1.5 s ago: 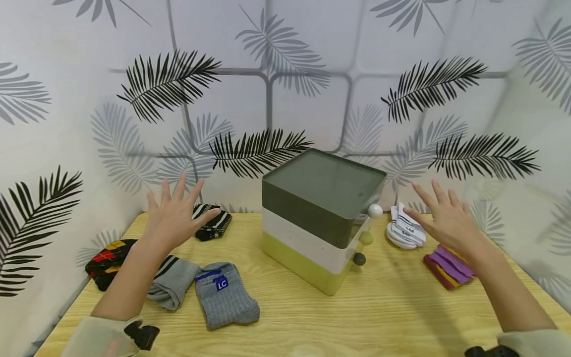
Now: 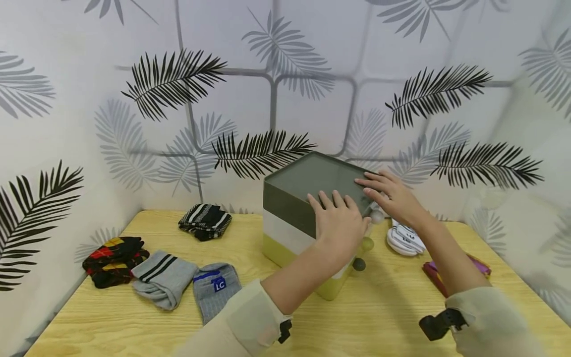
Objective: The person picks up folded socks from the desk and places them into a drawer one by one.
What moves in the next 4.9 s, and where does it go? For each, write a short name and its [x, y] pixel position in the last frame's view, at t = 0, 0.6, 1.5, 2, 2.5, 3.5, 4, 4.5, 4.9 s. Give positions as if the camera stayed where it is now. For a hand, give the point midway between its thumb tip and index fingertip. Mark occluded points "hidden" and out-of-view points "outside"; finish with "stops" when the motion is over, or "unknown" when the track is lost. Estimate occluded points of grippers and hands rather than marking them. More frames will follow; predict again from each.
green, white and yellow three-drawer box: [319, 220] [318, 222] [318, 218] [316, 217] [312, 212] [314, 210] [315, 210] [308, 206] [308, 206]
dark green drawer with white knob: [371, 213] [357, 220] [329, 220] [325, 218] [317, 213] stops
left hand: [355, 206] [339, 207] [315, 203] [315, 202] [307, 196] [309, 193] [289, 165] [283, 164] [284, 164]
right hand: [357, 185] [351, 191] [339, 200] [339, 200] [332, 196] [333, 194] [334, 194] [335, 197] [335, 208]

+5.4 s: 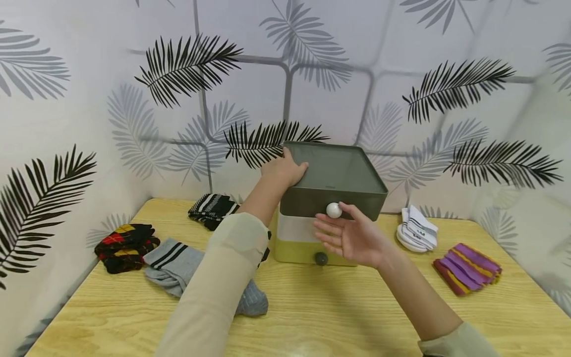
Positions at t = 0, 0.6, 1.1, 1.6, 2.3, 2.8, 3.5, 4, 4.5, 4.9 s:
dark green drawer with white knob: [332, 204] [333, 206] [336, 215] [339, 223] [342, 230] [344, 238] [341, 245] stops
right hand: [325, 208] [321, 204] [326, 218] [330, 229] [336, 246] [336, 263] [330, 280] [356, 302] [483, 197] [492, 214]

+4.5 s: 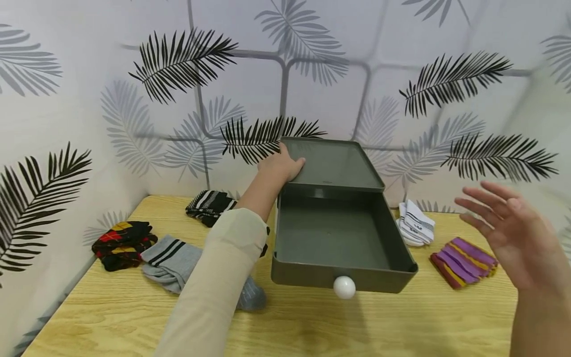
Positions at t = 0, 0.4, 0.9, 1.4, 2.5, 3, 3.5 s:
right hand: [478, 191] [488, 208] unknown

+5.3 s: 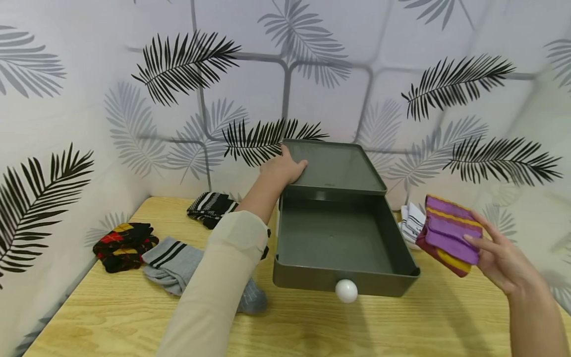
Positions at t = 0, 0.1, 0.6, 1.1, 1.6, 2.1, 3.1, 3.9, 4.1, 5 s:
purple socks with yellow stripes: [450, 234] [448, 231] [445, 209] [419, 207] [371, 217] [335, 224] [309, 237] stops
right hand: [454, 220] [454, 214] [451, 192] [427, 186] [379, 194] [344, 201] [318, 222] [418, 167] [427, 177] [401, 221]

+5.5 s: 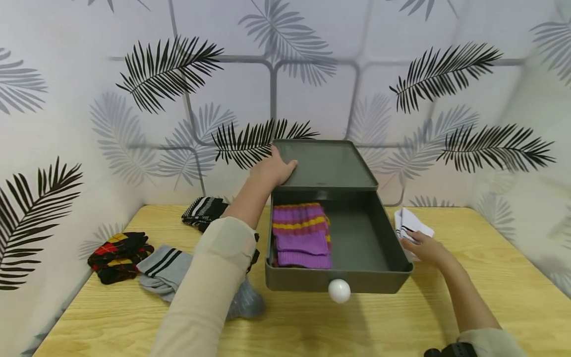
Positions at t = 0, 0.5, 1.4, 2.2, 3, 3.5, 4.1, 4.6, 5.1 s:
white socks with black stripes: [411, 230] [413, 244] [417, 248] [425, 228] [427, 198] [364, 225] [364, 233] [358, 236] [357, 234]
right hand: [396, 231] [406, 236] [408, 238] [425, 219] [433, 193] [373, 210] [368, 219] [361, 218] [381, 217]

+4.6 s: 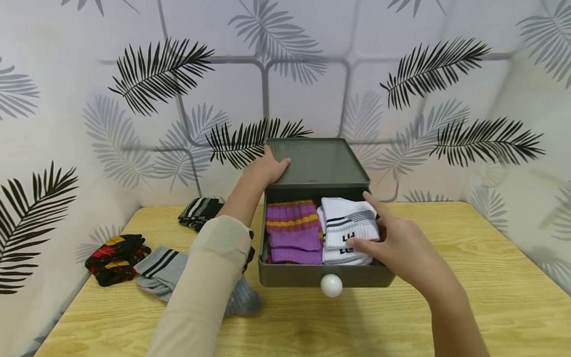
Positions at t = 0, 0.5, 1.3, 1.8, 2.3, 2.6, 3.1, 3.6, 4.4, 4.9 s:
dark green drawer with white knob: [326, 238] [326, 238] [326, 238] [326, 238] [327, 233] [326, 228] [325, 222] [323, 216] [320, 204] [319, 201]
purple socks with yellow stripes: [294, 232] [294, 232] [294, 232] [294, 232] [294, 225] [294, 218] [294, 211] [293, 204] [293, 193] hidden
white socks with black stripes: [349, 231] [348, 230] [348, 230] [348, 230] [347, 221] [345, 213] [343, 207] [341, 201] [338, 193] hidden
right hand: [352, 214] [371, 212] [346, 264] [311, 280] [310, 262] [308, 250] [306, 238] [304, 225] [303, 205] [302, 198]

